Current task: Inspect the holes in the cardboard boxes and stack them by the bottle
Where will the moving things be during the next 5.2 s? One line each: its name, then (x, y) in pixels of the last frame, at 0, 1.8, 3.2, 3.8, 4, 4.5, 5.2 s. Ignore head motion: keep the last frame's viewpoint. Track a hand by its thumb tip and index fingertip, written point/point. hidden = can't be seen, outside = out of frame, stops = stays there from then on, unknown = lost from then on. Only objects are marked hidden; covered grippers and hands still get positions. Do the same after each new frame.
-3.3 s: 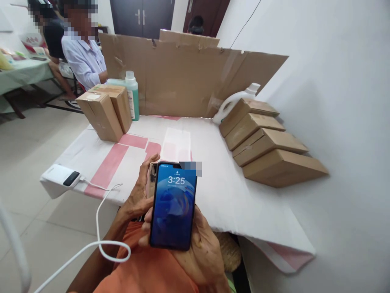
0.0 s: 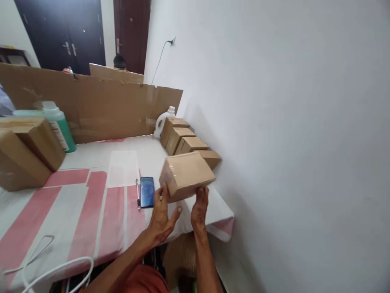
plain wide cardboard box with a hole: (186, 175) (201, 172) stops
narrow cardboard box with a white label and hole: (18, 163) (53, 157) (110, 201) (109, 195) (106, 212) (111, 220) (98, 260)
right hand: (200, 187)/(196, 181) (62, 177)/(72, 168) (139, 209)/(132, 207) (136, 181)/(136, 177) (128, 181)/(135, 172) (113, 204)/(115, 191) (107, 208)/(116, 195)

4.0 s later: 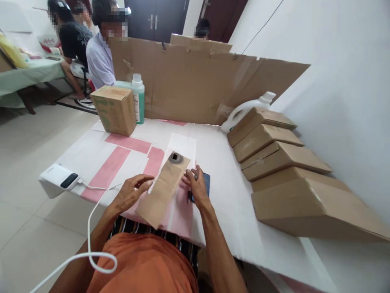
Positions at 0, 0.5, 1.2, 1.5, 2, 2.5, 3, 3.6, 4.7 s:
pen: (185, 186) (185, 186) (185, 186) (185, 186) (185, 186) (190, 183) (203, 199) (194, 205) (179, 174)
narrow cardboard box with a white label and hole: (163, 190) (168, 201) (159, 234) (157, 234) (156, 233) (158, 232) (160, 231) (157, 232) (156, 229)
left hand: (152, 182)/(155, 180) (165, 173)/(163, 160) (165, 190)/(166, 179) (161, 188)/(163, 177) (153, 181)/(155, 177) (165, 201)/(163, 175) (167, 207)/(165, 176) (169, 207)/(165, 176) (164, 205)/(160, 174)
right hand: (188, 169)/(193, 162) (173, 188)/(174, 175) (169, 191)/(176, 180) (166, 190)/(172, 179) (163, 187)/(168, 173) (185, 193)/(186, 196) (190, 191)/(190, 192) (171, 194)/(170, 195) (181, 182)/(187, 181)

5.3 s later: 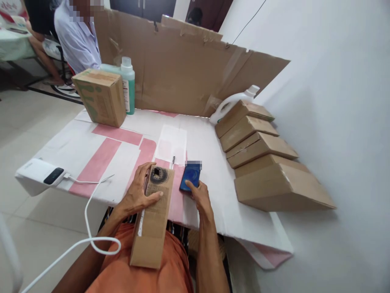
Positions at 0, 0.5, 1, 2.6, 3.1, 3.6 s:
blue-screen smartphone: (190, 177) (178, 200) (171, 198) (192, 185) stops
narrow cardboard box with a white label and hole: (152, 217) (155, 238) (152, 228) (174, 181) (162, 138) (338, 265)
left hand: (159, 192)/(155, 164) (163, 193)/(158, 165) (158, 191)/(153, 165) (135, 196)/(145, 170) (147, 168)/(142, 160) (237, 222)/(252, 217)
right hand: (185, 179)/(189, 182) (177, 213)/(170, 196) (189, 201)/(158, 201) (180, 196)/(167, 170) (148, 168)/(157, 148) (245, 231)/(257, 234)

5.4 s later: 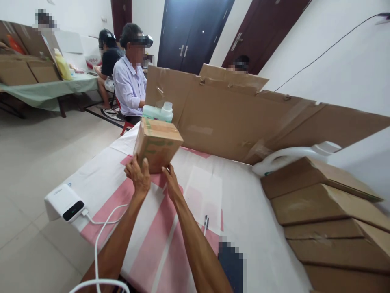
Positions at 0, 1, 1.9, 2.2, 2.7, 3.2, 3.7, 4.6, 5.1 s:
green-printed coconut cardboard box: (157, 145) (183, 238) (174, 288) (170, 243) (185, 243) outside outside outside outside
left hand: (145, 159)/(137, 155) (152, 227)/(150, 197) (140, 243)/(144, 205) (135, 198)/(140, 182) (152, 206)/(154, 191) (137, 246)/(140, 223) (141, 261)/(137, 234) (162, 273)/(169, 255) (155, 270)/(158, 251)
right hand: (163, 167)/(164, 159) (204, 239)/(190, 227) (227, 260)/(204, 229) (199, 262)/(204, 229) unknown

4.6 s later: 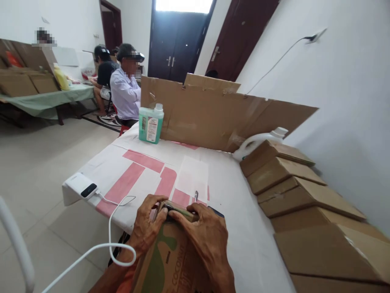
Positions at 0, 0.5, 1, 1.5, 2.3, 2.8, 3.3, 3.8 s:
blue-screen smartphone: (218, 214) (218, 214) (218, 214) (218, 214) (218, 214) (218, 214) (218, 214) (211, 225)
pen: (196, 197) (196, 197) (196, 197) (258, 215) (205, 225) (204, 227) (208, 172) (194, 190)
green-printed coconut cardboard box: (174, 252) (172, 258) (173, 260) (174, 259) (170, 260) (171, 267) (177, 253) (174, 252)
left hand: (164, 207)/(168, 199) (159, 207)/(160, 200) (162, 219)/(159, 195) (166, 209)/(164, 197) (171, 221)/(167, 196) (170, 221)/(166, 196) (167, 220)/(163, 196) (165, 215)/(160, 195)
right hand: (172, 206)/(184, 213) (190, 206)/(193, 204) (196, 215)/(194, 218) (224, 203)/(225, 206) (183, 214)/(181, 212) (179, 218)/(178, 222) (201, 179)/(203, 183) (201, 206)/(208, 210)

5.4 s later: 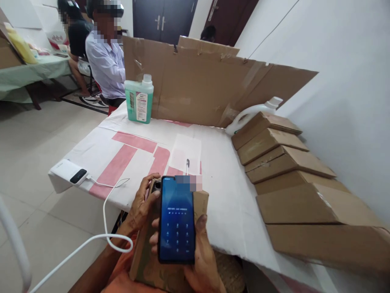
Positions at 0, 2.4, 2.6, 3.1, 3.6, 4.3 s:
blue-screen smartphone: (177, 220) hidden (215, 202) stops
narrow cardboard box with a white label and hole: (326, 245) (326, 245) (326, 245) (326, 245) (332, 242) (177, 172)
green-printed coconut cardboard box: (157, 248) (129, 110) (130, 113) (126, 111) stops
left hand: (157, 189)/(158, 177) (116, 112)/(107, 109) (127, 119)/(109, 118) (174, 151)/(164, 141) (264, 222)/(253, 193) (167, 185)/(161, 168)
right hand: (203, 216)/(163, 223) (131, 107)/(136, 113) unknown

